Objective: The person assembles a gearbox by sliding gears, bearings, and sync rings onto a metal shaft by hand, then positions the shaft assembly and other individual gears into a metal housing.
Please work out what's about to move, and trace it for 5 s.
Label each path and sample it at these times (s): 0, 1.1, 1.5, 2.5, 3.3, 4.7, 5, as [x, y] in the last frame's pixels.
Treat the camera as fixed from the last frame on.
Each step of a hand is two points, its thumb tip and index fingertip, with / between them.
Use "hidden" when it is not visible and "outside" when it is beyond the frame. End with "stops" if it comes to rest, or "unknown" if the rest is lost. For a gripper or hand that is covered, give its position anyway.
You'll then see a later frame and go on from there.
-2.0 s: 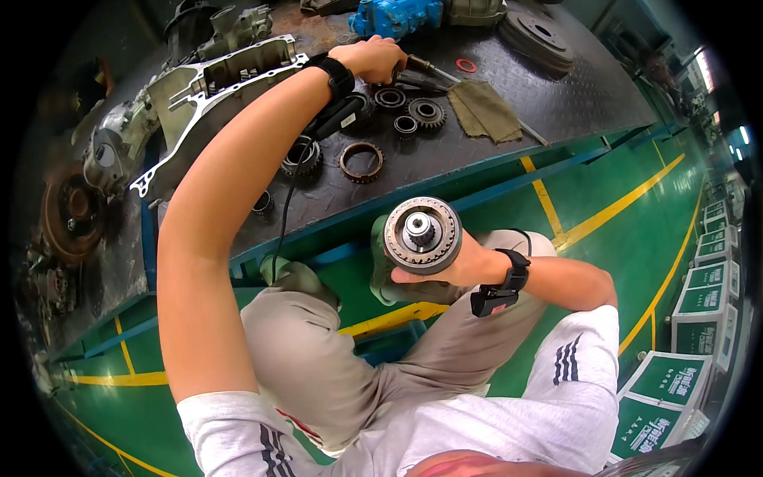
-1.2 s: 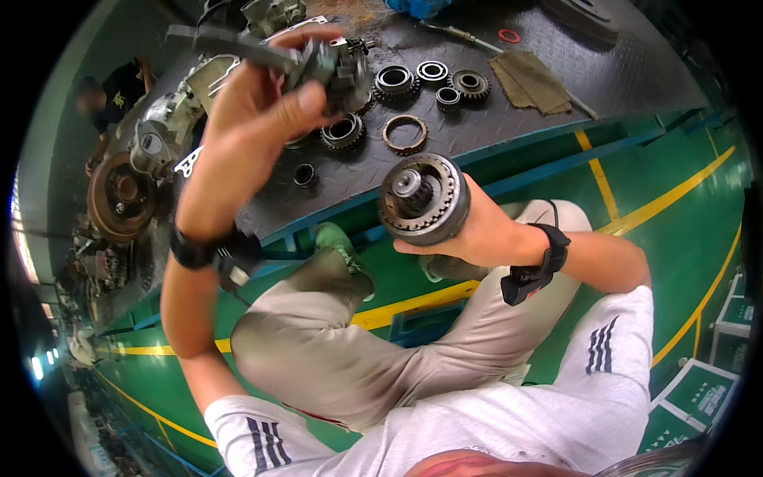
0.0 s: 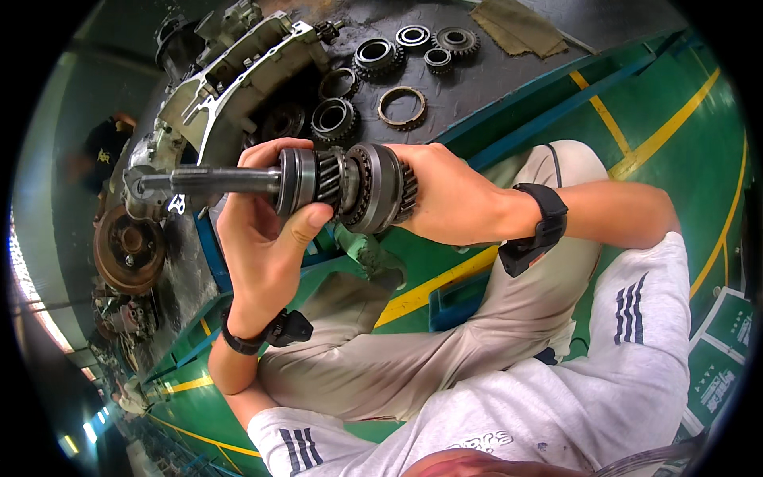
long splined main shaft with gear and synchronizer: [393, 188] [396, 267] [411, 247] [422, 223] [467, 209] [468, 223] [451, 198]
short input shaft with bearing and gear: [277, 181] [299, 293] [371, 265] [374, 295] [386, 281] [381, 286] [379, 285]
large helical gear: [335, 120] [335, 120] [335, 120] [335, 120] [335, 120] [345, 99] [439, 92]
left hand: [340, 213]/[298, 146] [353, 275]/[381, 227] [412, 268]/[389, 212] [394, 269]/[416, 250] [414, 256]/[433, 247] [409, 245]/[431, 252] [397, 227]/[426, 245]
right hand: [375, 218]/[363, 189] [416, 283]/[415, 271] [434, 248]/[403, 211] [447, 92]/[451, 113] [440, 17]/[436, 10] [379, 108]/[342, 74] [487, 114]/[428, 57]

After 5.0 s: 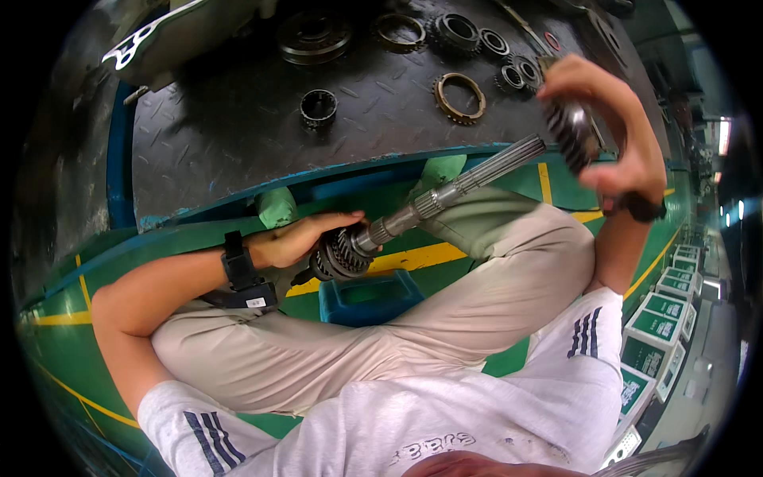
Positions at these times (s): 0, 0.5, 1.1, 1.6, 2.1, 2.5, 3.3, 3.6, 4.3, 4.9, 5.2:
long splined main shaft with gear and synchronizer: [427, 204] [415, 198] [426, 224] [425, 219] [415, 206] [414, 194] [451, 136] [472, 145] [372, 123] [438, 161] [476, 167]
short input shaft with bearing and gear: [311, 271] [312, 274] [311, 277] [305, 268] [308, 280] [311, 281] hidden hidden hidden hidden [333, 260]
large helical gear: [573, 135] [531, 123] [390, 85] [392, 87] [395, 91] [395, 91] [395, 91] [395, 91] [409, 85] [595, 185] [393, 269]
small needle roller bearing: [318, 109] [318, 109] [318, 109] [319, 119] [539, 97] [531, 125] hidden hidden hidden hidden hidden
left hand: [357, 211]/[377, 241] [349, 223]/[372, 241] [360, 236]/[374, 251] [357, 230]/[371, 244] [350, 230]/[371, 249] [349, 224]/[372, 245] [372, 160]/[411, 193] [385, 177]/[414, 198] [304, 207]/[365, 229] [367, 183]/[400, 220] [349, 141]/[411, 210]
right hand: [587, 175]/[545, 85] [525, 159]/[509, 77] [402, 109]/[376, 57] [347, 134]/[299, 101] [543, 109]/[537, 85] [531, 142]/[523, 114] [402, 231]/[390, 171] [461, 151]/[437, 85] [386, 106]/[374, 44] [550, 239]/outside [425, 277]/[418, 59]

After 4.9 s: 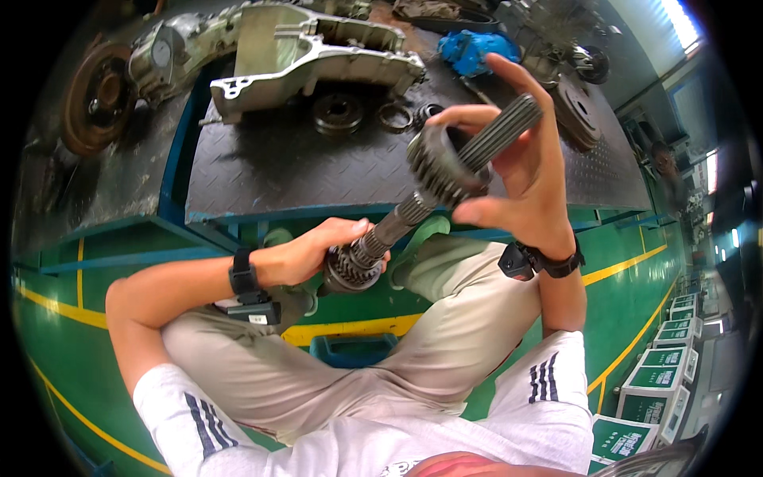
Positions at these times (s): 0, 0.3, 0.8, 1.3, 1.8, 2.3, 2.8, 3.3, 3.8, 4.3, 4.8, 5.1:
long splined main shaft with gear and synchronizer: [414, 210] [441, 214] [439, 198] [433, 188] [445, 209] [441, 243] [422, 223] [419, 221] [425, 200] [424, 206] [425, 205] [431, 206]
short input shaft with bearing and gear: hidden [332, 281] [337, 277] [341, 270] [347, 283] [341, 288] [336, 292] [332, 297] [339, 289] stops
large helical gear: [447, 166] [374, 238] [374, 232] [370, 227] [388, 249] [392, 266] [380, 263] [373, 261] [371, 251] [375, 251] stops
brass synchronizer ring: [427, 165] [427, 165] [427, 165] [427, 165] [427, 165] [427, 165] [427, 171] [522, 139] [384, 239] [387, 240] [388, 241] [393, 240]
left hand: [364, 220]/[385, 255] [354, 193]/[395, 250] [361, 180]/[403, 232] [358, 171]/[404, 219] [368, 193]/[407, 242] [385, 221]/[407, 263] [372, 225]/[395, 267] [368, 224]/[389, 265] [363, 191]/[403, 239] [364, 197]/[402, 236] [365, 195]/[401, 229] [370, 194]/[407, 233]
right hand: [457, 215]/[483, 63] [399, 281]/[396, 137] [387, 272]/[391, 179] [421, 253]/[398, 169] [417, 259]/[419, 195] [439, 264]/[430, 214] [432, 187]/[432, 155] [541, 146]/[506, 116] [399, 265]/[392, 212] [400, 279]/[407, 236] [394, 282]/[398, 208] [403, 278]/[397, 204]

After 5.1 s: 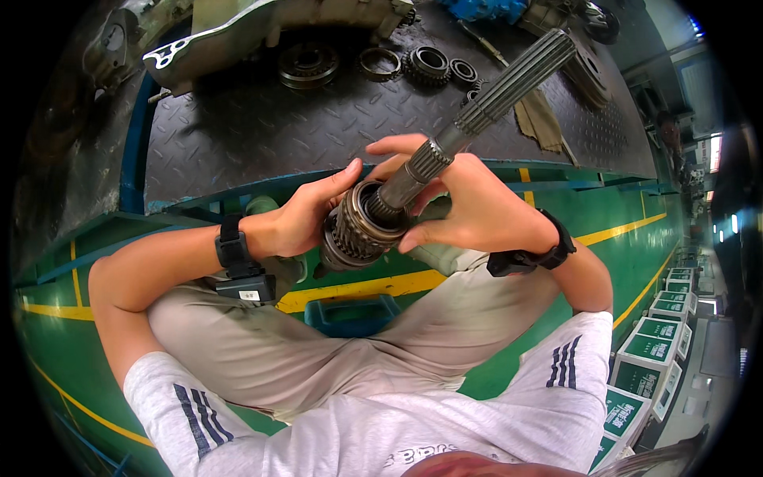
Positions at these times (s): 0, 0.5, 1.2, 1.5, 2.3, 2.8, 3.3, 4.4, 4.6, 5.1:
long splined main shaft with gear and synchronizer: [426, 163] [423, 170] [425, 172] [406, 193] [362, 199] [377, 195] [384, 197] [369, 203] [370, 202] [347, 203]
short input shaft with bearing and gear: [325, 265] [325, 266] [325, 269] hidden hidden [293, 280] [298, 282] [296, 285] [296, 286] [289, 291]
large helical gear: [364, 222] [363, 225] [365, 229] [349, 241] [322, 250] [328, 245] [333, 247] [328, 251] [328, 251] [315, 253]
brass synchronizer ring: [377, 211] [377, 214] [378, 217] [359, 233] [328, 240] [335, 237] [341, 239] [335, 244] [334, 243] [321, 243]
dark round synchronizer hub: [308, 66] [308, 66] [308, 66] [308, 66] [300, 66] [362, 51] [440, 60] [425, 98] [421, 93] [418, 93]
left hand: [350, 152]/[397, 195] [350, 158]/[394, 204] [353, 169]/[392, 202] [346, 182]/[381, 217] [313, 193]/[350, 242] [319, 191]/[357, 239] [328, 194]/[359, 241] [324, 194]/[355, 245] [324, 195]/[354, 246] [310, 204]/[343, 248]
right hand: [390, 258]/[381, 164] [401, 256]/[370, 171] [395, 257]/[375, 178] [399, 262]/[367, 197] [300, 91]/[308, 60] [412, 32]/[358, 53] [497, 41]/[428, 42] [430, 138]/[423, 105] [416, 120]/[410, 94] [415, 108]/[409, 65]

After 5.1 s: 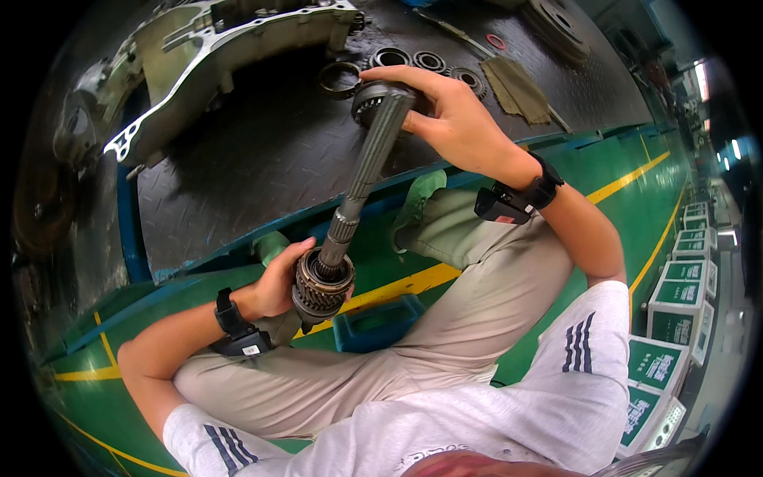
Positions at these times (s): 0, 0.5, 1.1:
long splined main shaft with gear and synchronizer: [343, 225] [360, 210] [368, 207]
large helical gear: [323, 280] [332, 271] [336, 267]
brass synchronizer ring: [327, 270] [336, 260] [341, 255]
dark round synchronizer hub: [384, 104] [438, 43] [411, 81]
left hand: [307, 234]/[349, 270] [315, 224]/[354, 259] [321, 218]/[361, 258]
right hand: [386, 118]/[370, 75] [442, 54]/[440, 6] [430, 96]/[437, 46]

